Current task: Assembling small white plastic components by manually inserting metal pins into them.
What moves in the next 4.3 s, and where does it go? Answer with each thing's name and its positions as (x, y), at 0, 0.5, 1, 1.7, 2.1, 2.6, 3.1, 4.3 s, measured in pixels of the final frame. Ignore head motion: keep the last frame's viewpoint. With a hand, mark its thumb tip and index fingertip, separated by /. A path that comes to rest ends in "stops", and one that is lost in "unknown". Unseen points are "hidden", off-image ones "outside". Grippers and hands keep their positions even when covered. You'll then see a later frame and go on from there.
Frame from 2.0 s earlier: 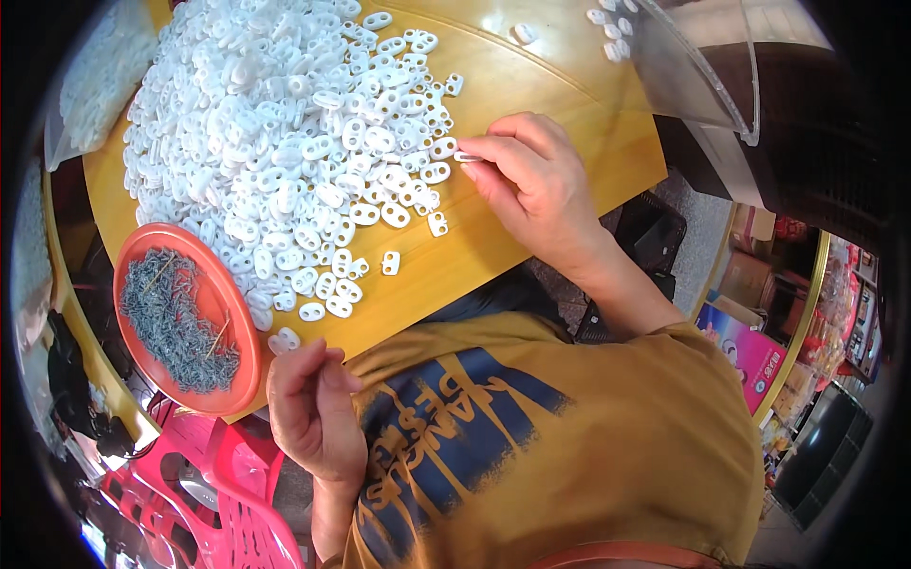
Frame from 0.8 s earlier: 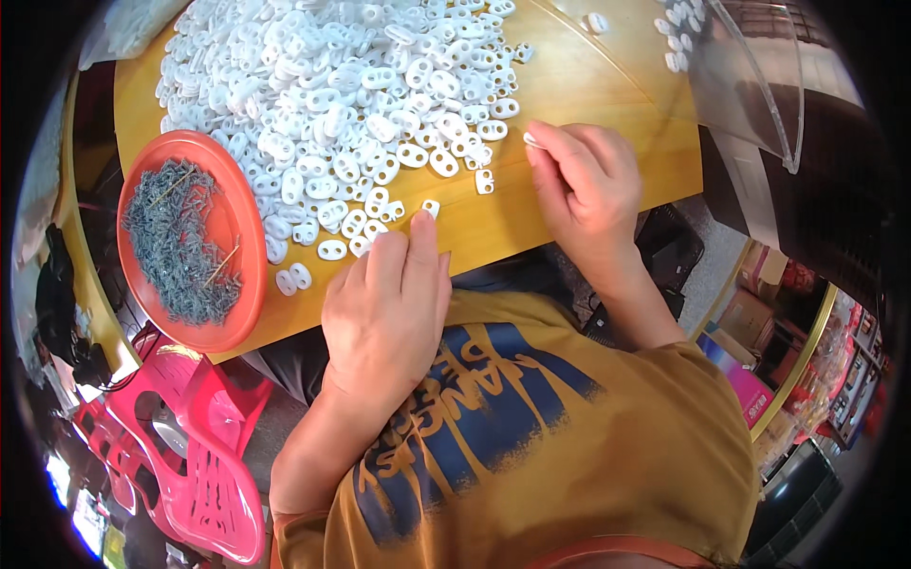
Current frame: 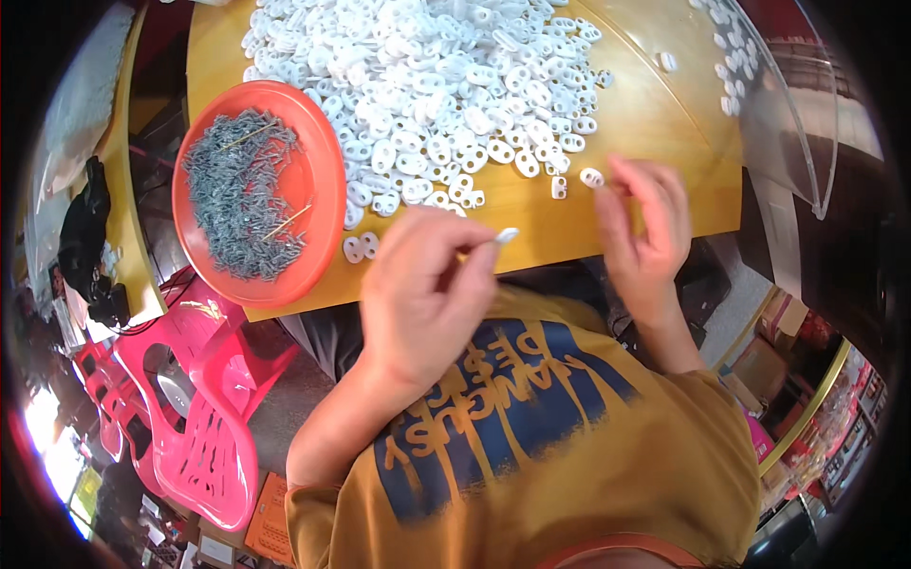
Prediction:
small white plastic insert: (507, 235) (426, 298) (346, 326) (318, 328) (311, 326) (246, 327) (247, 336) (250, 334)
small coiled metal pin: hidden hidden hidden hidden hidden (249, 311) (239, 334) (252, 343)
left hand: (480, 247)/(483, 237) (401, 307)/(406, 299) (351, 332)/(342, 329) (321, 334)/(318, 339) (315, 333)/(311, 336) (238, 339)/(249, 327) (241, 345)/(253, 342) (249, 346)/(259, 342)
right hand: (596, 194)/(606, 165) (448, 312)/(423, 285) (351, 254)/(346, 239) (326, 180)/(328, 172) (316, 188)/(313, 181) (264, 304)/(242, 290) (254, 329)/(248, 327) (272, 331)/(246, 335)

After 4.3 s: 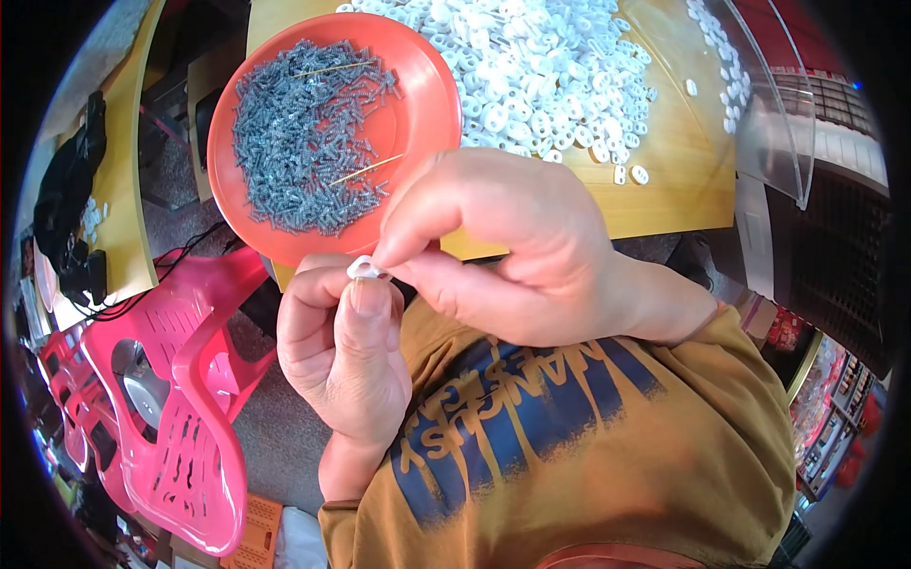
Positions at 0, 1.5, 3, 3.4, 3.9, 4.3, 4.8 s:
white oval plastic housing: (639, 174) (639, 174) (639, 174) (606, 209) (572, 222) (576, 214) (566, 227)
small white plastic insert: (364, 269) (390, 276) (486, 236) (574, 243) (534, 239) (535, 229) (541, 227)
small coiled metal pin: (383, 275) (413, 279) (494, 248) (595, 252) (557, 240) (556, 227) hidden
left hand: (360, 286)/(363, 286) (376, 294)/(391, 287) (480, 234)/(481, 248) (570, 253)/(562, 248) (521, 248)/(512, 254) (524, 237)/(515, 249) (537, 241)/(529, 246)
right hand: (410, 262)/(390, 257) (436, 282)/(427, 265) (646, 185)/(650, 170) (649, 204)/(602, 176) (600, 248)/(578, 190) (597, 244)/(591, 185) (581, 255)/(589, 197)

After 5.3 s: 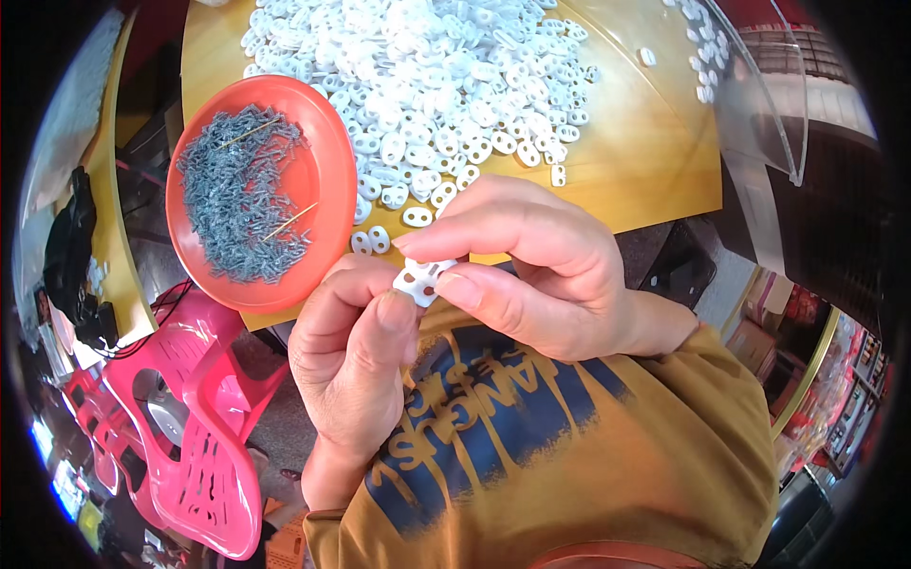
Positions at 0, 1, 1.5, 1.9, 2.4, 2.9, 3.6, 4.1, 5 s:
white oval plastic housing: (430, 267) (459, 270) (463, 275) (455, 291) (458, 307) (464, 310) (467, 325) (459, 329) (469, 293)
small white plastic insert: (416, 287) (438, 298) (442, 298) (441, 309) (442, 315) (448, 323) (457, 336) (456, 337) (469, 317)
left hand: (388, 299)/(407, 297) (411, 309)/(423, 305) (428, 312)/(426, 287) (436, 333)/(411, 264) (443, 335)/(414, 281) (451, 351)/(413, 292) (468, 349)/(424, 312) (463, 357)/(424, 316) (476, 338)/(431, 288)
right hand: (460, 281)/(419, 252) (461, 332)/(420, 252) (465, 327)/(422, 257) (467, 325)/(415, 267) (471, 332)/(410, 280) (482, 335)/(410, 278) (489, 349)/(416, 289) (491, 346)/(416, 302) (518, 335)/(429, 277)

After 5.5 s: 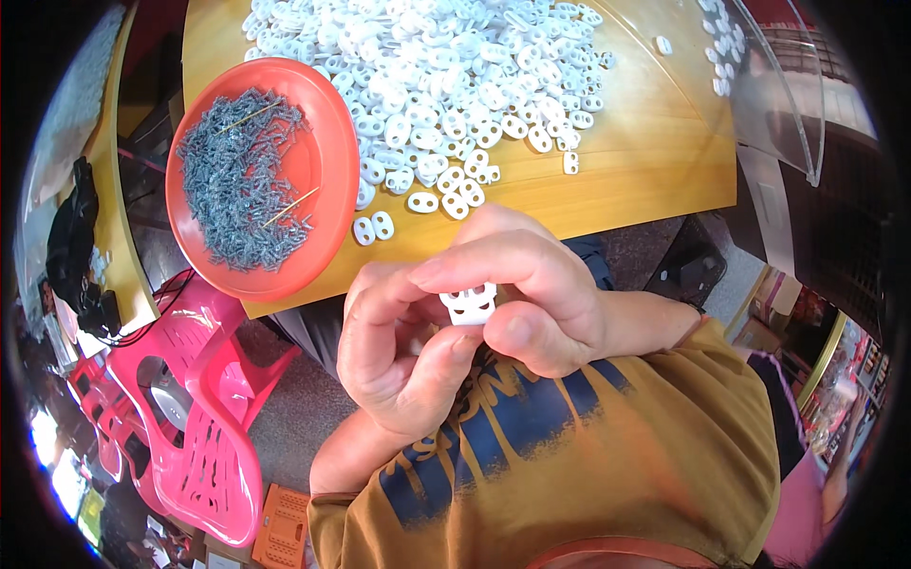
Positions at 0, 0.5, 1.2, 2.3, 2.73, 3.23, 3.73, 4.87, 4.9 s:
white oval plastic housing: (467, 297) (481, 304) (485, 295) (462, 302) (467, 295) (460, 286) (476, 256) hidden hidden
small white plastic insert: (470, 316) (479, 320) (484, 306) (463, 315) (467, 304) (462, 302) (476, 269) hidden hidden
left hand: (474, 338)/(427, 275) (477, 352)/(438, 295) (484, 330)/(453, 291) (466, 333)/(423, 291) (466, 324)/(429, 289) (459, 330)/(425, 277) (450, 287)/(433, 241) unknown
right hand: (515, 333)/(427, 271) (518, 339)/(434, 286) (512, 326)/(449, 279) (491, 336)/(430, 265) (482, 314)/(433, 258) (492, 335)/(431, 252) (490, 292)/(458, 217) (607, 171)/(607, 146) (608, 169)/(608, 144)

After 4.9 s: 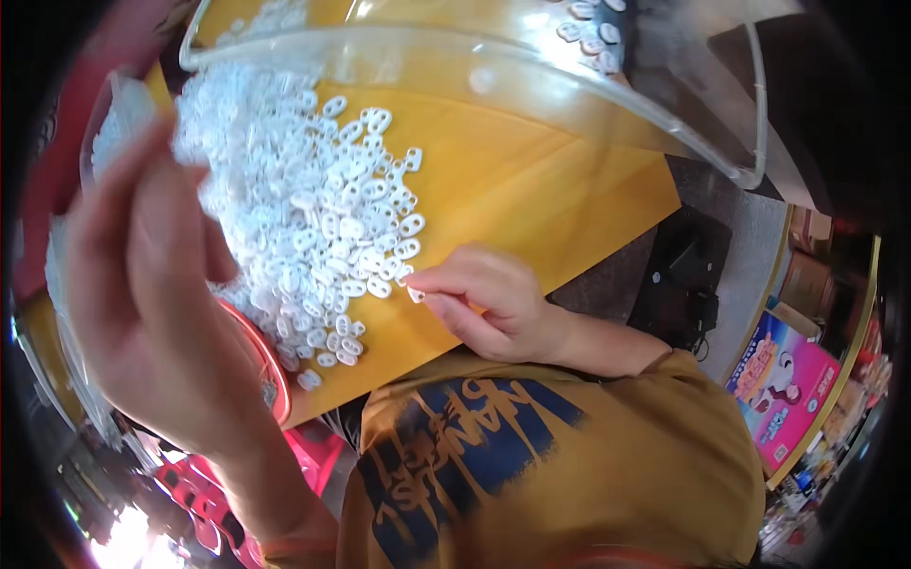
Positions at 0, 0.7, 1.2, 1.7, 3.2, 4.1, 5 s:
small white plastic insert: hidden hidden (394, 239) (330, 387) (313, 429) (308, 413) (311, 416)
left hand: (185, 161)/(186, 113) (371, 384)/(363, 371) (370, 384)/(362, 370) (335, 398)/(319, 381) (305, 433)/(305, 420) (302, 418)/(305, 406) (303, 417)/(306, 408)
right hand: (435, 298)/(418, 282) (398, 241)/(378, 228) (399, 242)/(395, 233) (343, 392)/(325, 377) (299, 394)/(264, 369) (302, 403)/(277, 399) (306, 399)/(293, 405)

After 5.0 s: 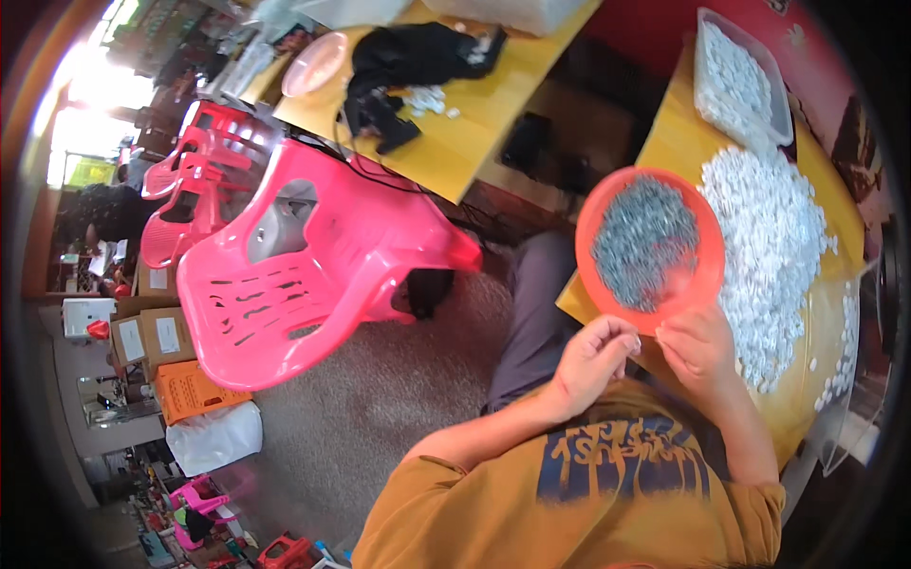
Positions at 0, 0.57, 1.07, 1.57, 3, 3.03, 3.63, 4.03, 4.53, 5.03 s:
small white plastic insert: (633, 343) (620, 328) (617, 330) (618, 337) (653, 336) (655, 337) (674, 341) stops
small coiled metal pin: hidden hidden hidden hidden (671, 328) (672, 329) (686, 340) (702, 346) (698, 343) (690, 347)
wooden toothpick: hidden (629, 322) (627, 306) (633, 295) stops
left hand: (628, 334)/(632, 332) (613, 324)/(618, 316) (610, 326)/(615, 315) (612, 333)/(616, 324) (644, 328)/(651, 312) (646, 331)/(653, 314) (669, 338)/(669, 334) (684, 349)/(682, 314) (679, 349)/(680, 323) (674, 350)/(677, 326)
right hand: (665, 338)/(664, 330) (651, 330)/(657, 325) (656, 321)/(665, 315) (667, 296)/(669, 289) (682, 332)/(693, 330) (682, 334)/(694, 331) (688, 357)/(694, 343) (710, 353)/(708, 347) (709, 350)/(703, 349) (699, 348)/(699, 346)

